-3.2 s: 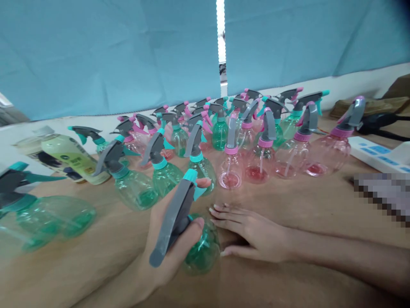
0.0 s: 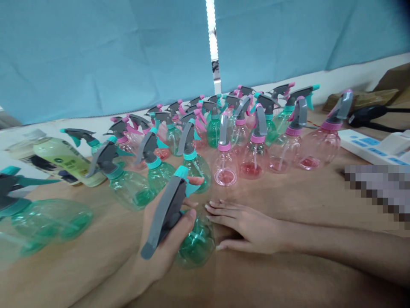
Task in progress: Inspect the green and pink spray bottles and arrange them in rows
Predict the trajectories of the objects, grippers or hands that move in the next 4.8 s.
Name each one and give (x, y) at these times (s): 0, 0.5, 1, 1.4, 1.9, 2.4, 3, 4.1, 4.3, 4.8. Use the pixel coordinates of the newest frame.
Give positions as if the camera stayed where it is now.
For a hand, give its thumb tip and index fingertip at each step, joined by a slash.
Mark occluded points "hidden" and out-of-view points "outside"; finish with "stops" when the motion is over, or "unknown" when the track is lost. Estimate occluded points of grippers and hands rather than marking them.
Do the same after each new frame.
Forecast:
green spray bottle with grey and teal trigger head: (186, 225) (184, 223) (183, 224) (182, 225) (183, 222) (184, 224) (184, 226) (184, 243) (184, 246) (83, 297)
right hand: (221, 256)/(206, 218) (220, 256)/(206, 218) (221, 256)/(206, 218) (221, 255)/(206, 218) (221, 254)/(206, 218) (220, 255)/(207, 218) (221, 255)/(206, 218) (222, 253)/(207, 216) (221, 253)/(207, 216) (215, 246)/(206, 220)

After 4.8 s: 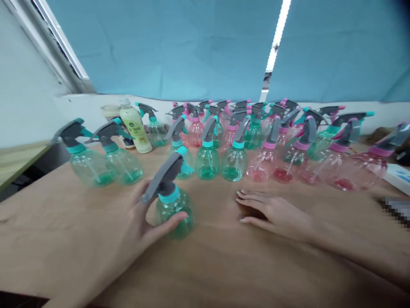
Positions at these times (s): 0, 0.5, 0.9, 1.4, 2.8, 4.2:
green spray bottle with grey and teal trigger head: (172, 204) (156, 178) (147, 164) (148, 161) (147, 156) (147, 156)
green spray bottle with grey and teal trigger head: (181, 154) (181, 154) (181, 154) (176, 156) (195, 192) hidden
right hand: (243, 220)/(235, 200) (186, 178)/(189, 158) (175, 168)/(184, 141) (166, 165)/(180, 141) (197, 207)/(198, 188) (251, 226)/(241, 189)

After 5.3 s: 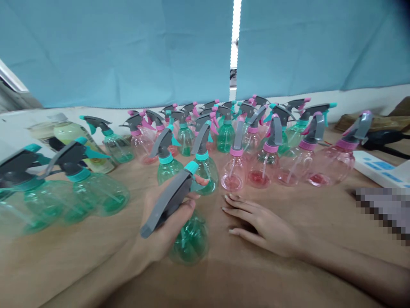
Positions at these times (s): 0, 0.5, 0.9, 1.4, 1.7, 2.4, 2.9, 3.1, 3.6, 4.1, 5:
left hand: (194, 199)/(200, 194) (194, 202)/(203, 193) (192, 201)/(198, 200) (197, 196)/(203, 176) (197, 195)/(203, 176) (197, 195)/(202, 176) (195, 195)/(201, 177) (195, 196)/(202, 180) (191, 200)/(200, 193) (195, 193)/(201, 185) (196, 190)/(202, 180)

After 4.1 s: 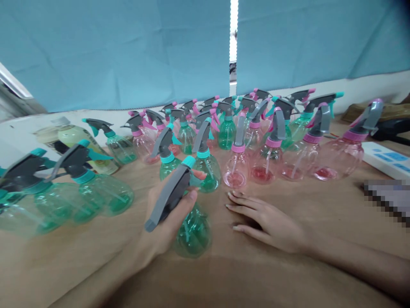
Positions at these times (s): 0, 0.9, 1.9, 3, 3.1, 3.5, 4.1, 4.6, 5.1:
left hand: (197, 191)/(202, 183) (198, 188)/(203, 178) (195, 184)/(200, 184) (199, 186)/(203, 173) (199, 186)/(204, 174) (198, 186)/(204, 181) (198, 185)/(204, 179) (196, 190)/(202, 188) (196, 193)/(202, 185)

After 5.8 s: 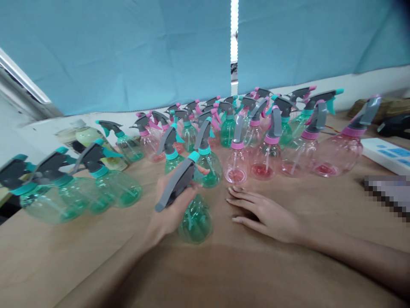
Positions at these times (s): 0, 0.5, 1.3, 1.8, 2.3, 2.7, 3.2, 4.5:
green spray bottle with grey and teal trigger head: (191, 204) (191, 205) (191, 205) (191, 205) (191, 207) (191, 206) (183, 219) (147, 177)
left hand: (198, 185)/(205, 183) (199, 185)/(207, 179) (199, 185)/(206, 188) (197, 186)/(203, 183) (196, 187)/(201, 186) (203, 183)/(205, 171) (193, 210)/(193, 203) (146, 242)/(146, 218)
right hand: (236, 221)/(227, 201) (236, 221)/(227, 200) (236, 221)/(227, 201) (236, 221)/(227, 201) (236, 222)/(226, 201) (233, 226)/(224, 200) (180, 256)/(184, 201) (149, 192)/(153, 167)

